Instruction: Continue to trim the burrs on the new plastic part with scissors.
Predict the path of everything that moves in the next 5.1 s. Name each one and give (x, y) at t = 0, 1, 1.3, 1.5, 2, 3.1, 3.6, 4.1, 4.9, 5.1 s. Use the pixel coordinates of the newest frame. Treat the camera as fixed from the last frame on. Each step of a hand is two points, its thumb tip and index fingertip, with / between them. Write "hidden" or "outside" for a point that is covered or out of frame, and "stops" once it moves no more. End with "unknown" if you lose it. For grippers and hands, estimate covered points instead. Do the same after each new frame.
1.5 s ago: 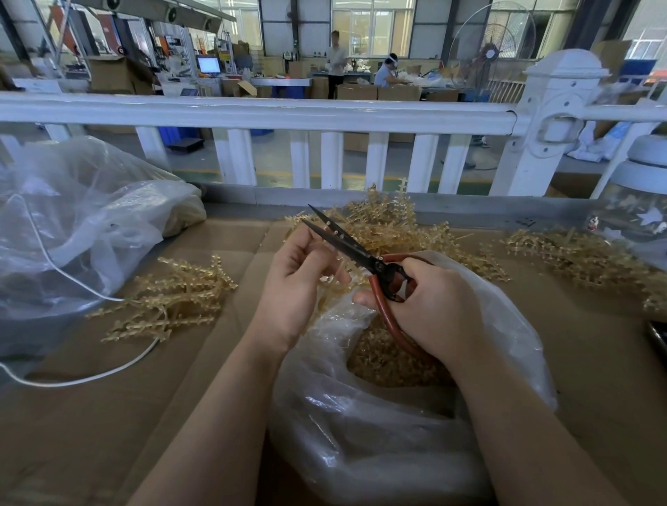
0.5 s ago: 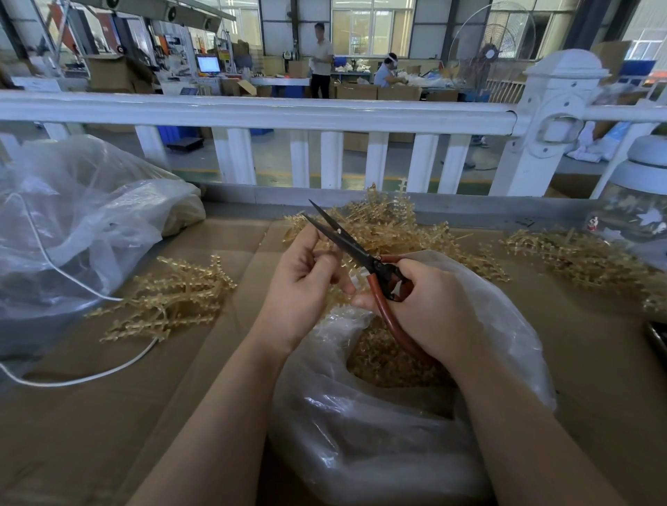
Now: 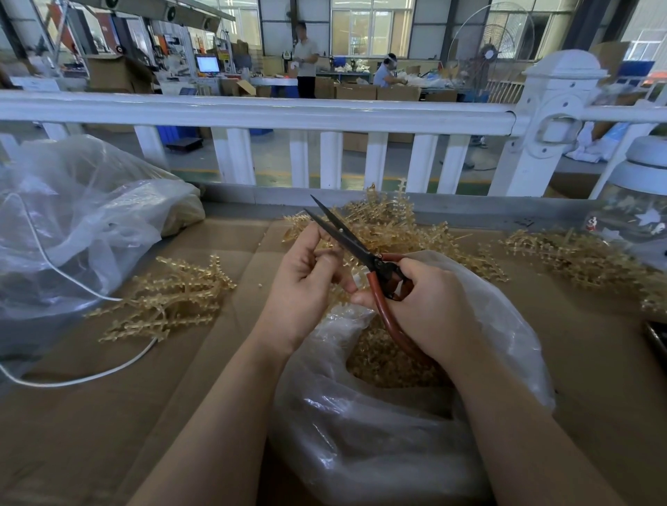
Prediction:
red-handled scissors: (376, 266) (384, 256) (388, 250) (410, 239) (436, 230) (445, 228) (432, 231) (378, 262) stops
gold plastic branched sprig: (336, 273) (348, 276) (352, 273) (354, 271) (371, 254) (373, 248) (359, 245) (319, 227) stops
left hand: (333, 249)/(352, 240) (349, 252)/(354, 258) (364, 257)/(351, 248) (350, 242)/(326, 230) (364, 270)/(375, 257) (366, 272)/(367, 276) (372, 273)/(351, 265) (341, 250)/(332, 239) (336, 249)/(335, 258) (336, 251)/(330, 259)
right hand: (350, 294)/(385, 295) (357, 279)/(364, 282) (365, 278)/(369, 280) (382, 264)/(385, 274) (396, 250)/(400, 263) (411, 244)/(401, 257) (396, 246)/(394, 257) (356, 282)/(378, 273) (358, 284)/(392, 280) (360, 282)/(393, 281)

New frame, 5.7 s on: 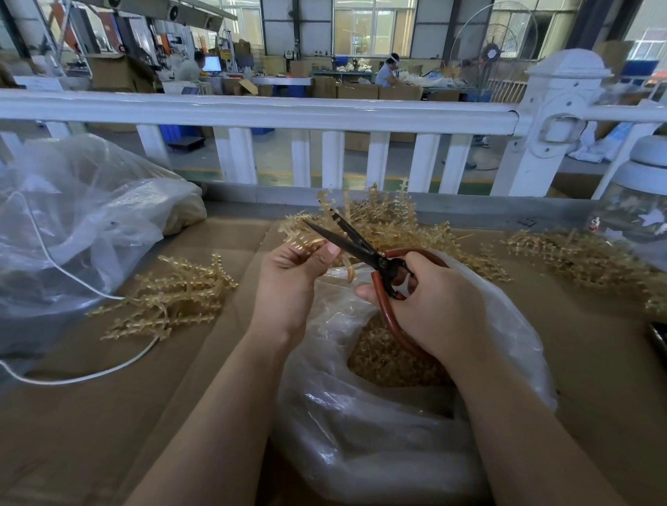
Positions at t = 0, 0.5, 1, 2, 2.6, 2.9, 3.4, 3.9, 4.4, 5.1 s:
red-handled scissors: (381, 264) (380, 263) (379, 263) (405, 245) (403, 241) (408, 237) (422, 231) (383, 263) stops
gold plastic branched sprig: (326, 232) (321, 230) (321, 230) (331, 228) (349, 238) (352, 238) (350, 238) (320, 224) (313, 227) (313, 228)
left hand: (338, 247)/(345, 244) (339, 245)/(344, 250) (338, 244)/(336, 249) (342, 245)/(346, 249) (356, 259)/(355, 253) (357, 260)/(354, 254) (355, 259)/(348, 257) (331, 243)/(320, 234) (328, 250)/(314, 234) (331, 243)/(310, 227)
right hand: (360, 285)/(389, 278) (359, 281)/(389, 282) (357, 284)/(388, 290) (380, 259)/(385, 274) (370, 265)/(377, 266) (374, 260)/(379, 266) (385, 251)/(394, 254) (366, 280)/(386, 277) (369, 277)/(395, 287) (361, 284)/(380, 280)

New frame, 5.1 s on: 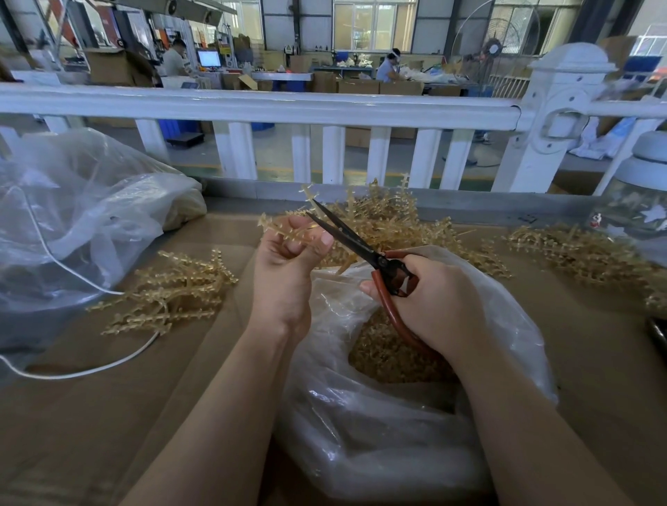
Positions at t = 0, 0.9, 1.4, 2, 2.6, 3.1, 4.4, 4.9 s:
red-handled scissors: (381, 263) (380, 259) (399, 239) (403, 235) (399, 239) (379, 262) stops
gold plastic branched sprig: (314, 222) (316, 221) (330, 222) (348, 225) (346, 237) (334, 248) (336, 254) (337, 258)
left hand: (333, 238)/(311, 222) (331, 236)/(313, 223) (341, 241)/(321, 224) (372, 260)/(348, 241) (342, 238)/(337, 232) (326, 246)/(335, 243) (343, 248)/(344, 244) (340, 246)/(341, 251)
right hand: (362, 279)/(381, 275) (362, 280)/(383, 285) (372, 256)/(375, 269) (374, 258)/(380, 265) (376, 262)/(382, 265) (370, 273)/(392, 278) (375, 274)/(397, 288) (374, 272)/(392, 283)

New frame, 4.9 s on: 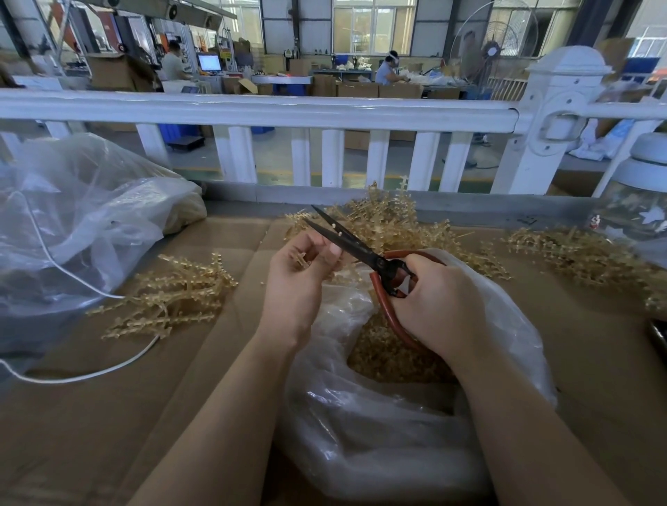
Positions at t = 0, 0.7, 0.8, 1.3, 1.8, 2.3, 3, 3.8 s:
red-handled scissors: (381, 266) (382, 263) (382, 264) (381, 265) (382, 262) (381, 266) (400, 241) (443, 224)
gold plastic branched sprig: (336, 261) (339, 262) (339, 263) (339, 266) (339, 265) (335, 266) (356, 267) (373, 243)
left hand: (339, 249)/(340, 254) (336, 247)/(340, 251) (331, 242)/(343, 248) (333, 241)/(343, 242) (338, 239)/(348, 241) (321, 239)/(329, 242) (332, 237)/(337, 239) (353, 263)/(364, 239)
right hand: (373, 275)/(391, 286) (377, 274)/(393, 285) (374, 274)/(392, 287) (375, 274)/(388, 281) (374, 274)/(394, 291) (372, 275)/(402, 293) (370, 261)/(376, 270) (405, 242)/(411, 252)

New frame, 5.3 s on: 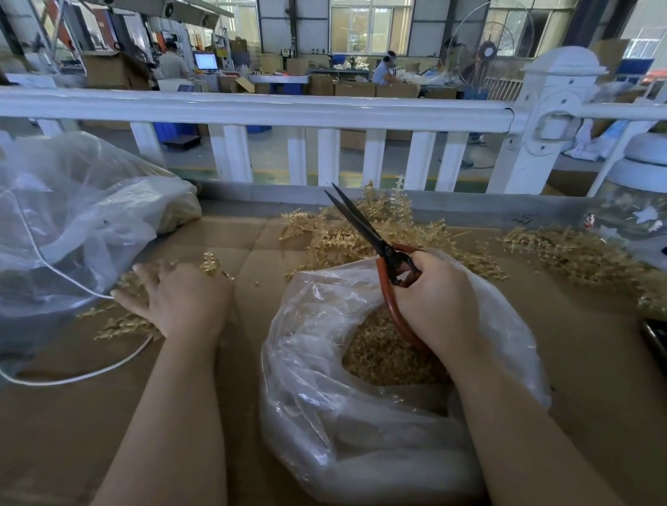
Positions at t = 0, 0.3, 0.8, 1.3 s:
red-handled scissors: (388, 254) (383, 256) (382, 264) (383, 280)
gold plastic branched sprig: (200, 271) (177, 283) stops
left hand: (203, 278)/(185, 276) (196, 271)/(179, 246) (326, 288)/(323, 258) (314, 281)/(318, 273)
right hand: (378, 261)/(394, 281) (375, 264)/(391, 276) (382, 270)/(394, 280) (382, 295)/(400, 310)

